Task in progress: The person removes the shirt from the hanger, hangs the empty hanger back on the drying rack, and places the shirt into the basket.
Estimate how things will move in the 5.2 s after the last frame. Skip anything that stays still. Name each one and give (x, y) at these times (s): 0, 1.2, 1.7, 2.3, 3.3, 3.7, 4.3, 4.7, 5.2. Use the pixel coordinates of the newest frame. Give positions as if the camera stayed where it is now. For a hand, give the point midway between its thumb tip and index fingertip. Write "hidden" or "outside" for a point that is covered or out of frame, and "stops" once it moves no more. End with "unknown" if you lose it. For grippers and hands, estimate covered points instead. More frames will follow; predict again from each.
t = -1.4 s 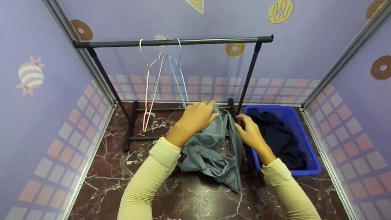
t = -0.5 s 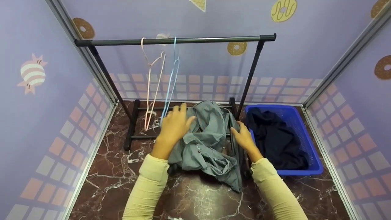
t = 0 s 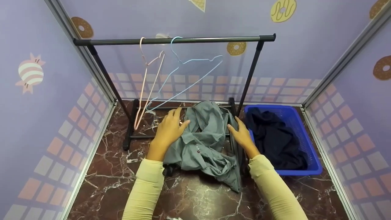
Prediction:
grey-green shirt: (206, 144) (208, 144) (211, 143) (211, 143) (210, 146) (209, 145) (209, 144) (212, 140) (212, 138)
left hand: (183, 112) (174, 132) (186, 126) (196, 120) (202, 126) (198, 126) (196, 128) (199, 131) (201, 130)
right hand: (230, 118) (220, 118) (214, 120) (208, 129) (209, 133) (214, 149) (219, 155) (223, 140) (221, 131)

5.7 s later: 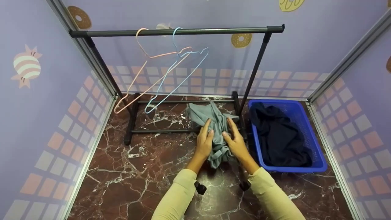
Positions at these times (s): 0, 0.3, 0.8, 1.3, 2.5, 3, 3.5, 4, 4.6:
grey-green shirt: (217, 130) (225, 126) (258, 116) (279, 126) (280, 135) (282, 135) (283, 136) (284, 137) (280, 135)
left hand: (209, 121) (219, 117) (249, 106) (268, 111) (234, 116) (202, 125) (190, 126) stops
right hand: (224, 123) (236, 118) (268, 108) (286, 108) (257, 140) (259, 141) (258, 144) (259, 143) (281, 132)

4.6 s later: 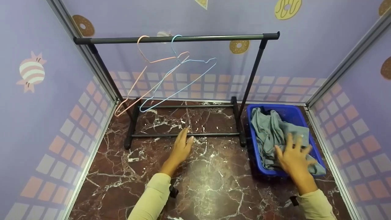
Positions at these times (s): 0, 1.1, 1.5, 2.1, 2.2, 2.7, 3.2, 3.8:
left hand: (188, 129) (190, 129) (187, 128) (187, 127) (186, 128) (185, 130) (181, 133) (183, 132)
right hand: (279, 136) (276, 143) (286, 130) (251, 120) (251, 120) (252, 126) (251, 128) (268, 120)

